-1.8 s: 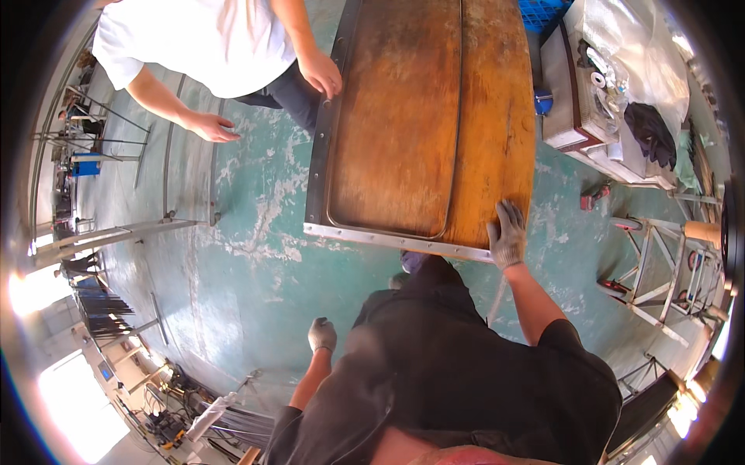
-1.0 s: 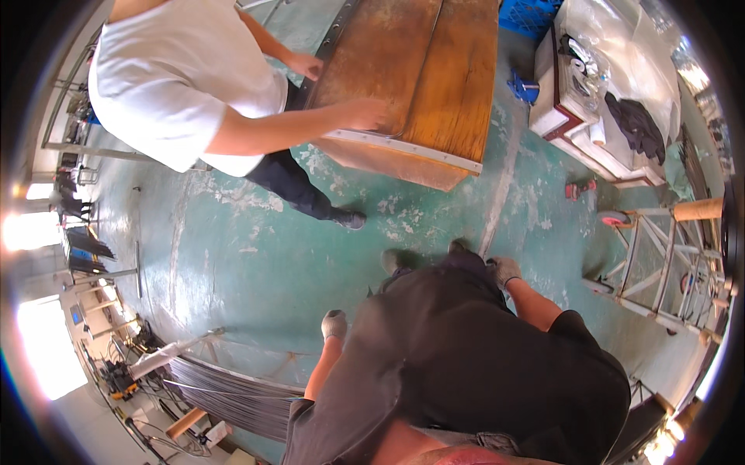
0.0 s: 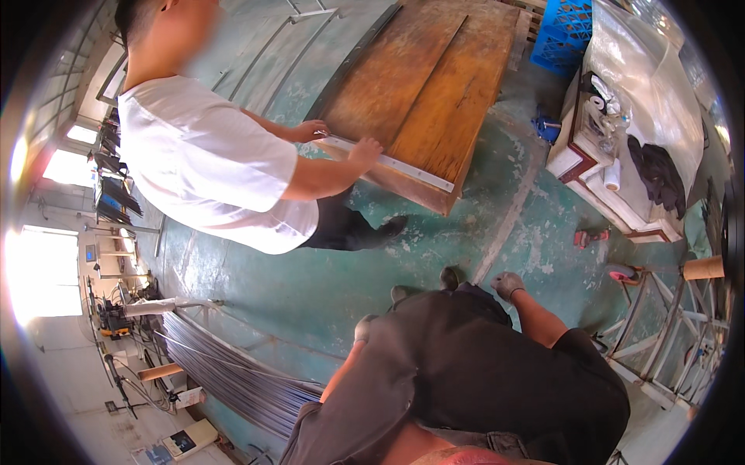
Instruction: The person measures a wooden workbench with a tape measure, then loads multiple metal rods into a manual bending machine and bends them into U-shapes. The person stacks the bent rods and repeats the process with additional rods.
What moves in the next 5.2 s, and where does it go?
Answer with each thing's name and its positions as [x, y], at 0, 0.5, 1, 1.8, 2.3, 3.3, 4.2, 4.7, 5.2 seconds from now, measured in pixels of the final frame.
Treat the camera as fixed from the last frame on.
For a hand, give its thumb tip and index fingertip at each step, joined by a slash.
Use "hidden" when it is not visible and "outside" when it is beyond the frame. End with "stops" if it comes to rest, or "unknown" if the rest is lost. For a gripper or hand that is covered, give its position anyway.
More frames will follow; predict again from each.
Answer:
left hand: [382, 318]/[383, 316] [371, 317]/[376, 314] [374, 319]/[382, 317] [377, 323]/[381, 324] [373, 321]/[377, 319] [378, 319]/[384, 319] [379, 321]/[385, 320] [380, 325]/[378, 323] [353, 310]/[354, 308]
right hand: [492, 283]/[494, 283] [487, 283]/[490, 286] [484, 288]/[490, 291] [484, 289]/[488, 291] [480, 289]/[484, 290] [484, 286]/[487, 290] [483, 290]/[486, 289] [483, 283]/[486, 282] [454, 274]/[458, 274]

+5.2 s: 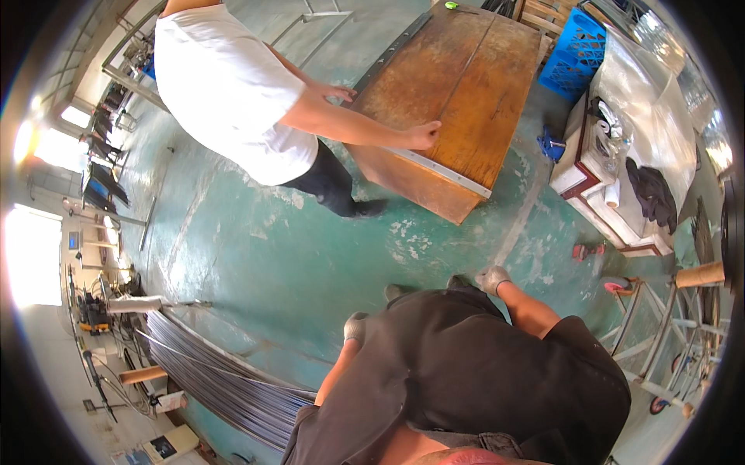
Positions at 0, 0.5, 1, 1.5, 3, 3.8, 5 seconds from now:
left hand: [368, 316]/[367, 314] [350, 316]/[350, 316] [362, 317]/[365, 316] [356, 323]/[366, 312] [376, 306]/[374, 305] [252, 359]/[247, 362] [268, 346]/[269, 347]
right hand: [477, 279]/[480, 280] [466, 280]/[469, 284] [467, 270]/[470, 277] [469, 267]/[472, 271] [454, 176]/[460, 162] [454, 205]/[461, 175] [328, 234]/[336, 227]

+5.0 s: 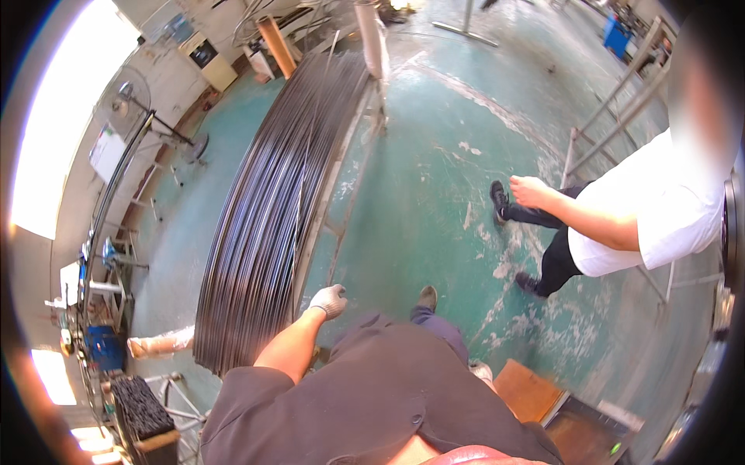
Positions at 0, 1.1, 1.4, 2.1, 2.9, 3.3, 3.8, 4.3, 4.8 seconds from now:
bundle of long dark metal rods: hidden hidden hidden hidden [340, 136] [336, 131] [333, 128] [340, 123] [332, 121]
left hand: [344, 299]/[342, 291] [306, 200]/[304, 201] [281, 250]/[277, 249] [332, 179]/[330, 180] [337, 187]/[336, 191] [332, 160]/[334, 167] [304, 175]/[308, 166] [312, 179]/[315, 166] [299, 172]/[308, 169]
right hand: [466, 363]/[472, 364] [384, 164]/[390, 166] [372, 124]/[374, 123] [357, 115]/[352, 113] [348, 116]/[349, 116] [347, 115]/[347, 117] [336, 105]/[336, 106] [343, 98]/[343, 99] [338, 96]/[336, 97]

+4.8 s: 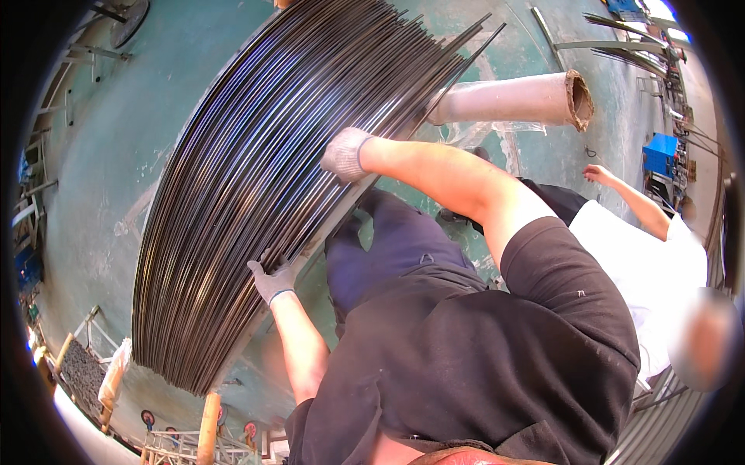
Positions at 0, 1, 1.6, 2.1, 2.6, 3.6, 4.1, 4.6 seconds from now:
bundle of long dark metal rods: [317, 202] [593, 38] outside hidden hidden hidden hidden hidden
left hand: [249, 262]/[260, 252] outside unknown
right hand: [347, 183]/[342, 171] [600, 44]/[600, 41] [592, 6]/[588, 3] unknown

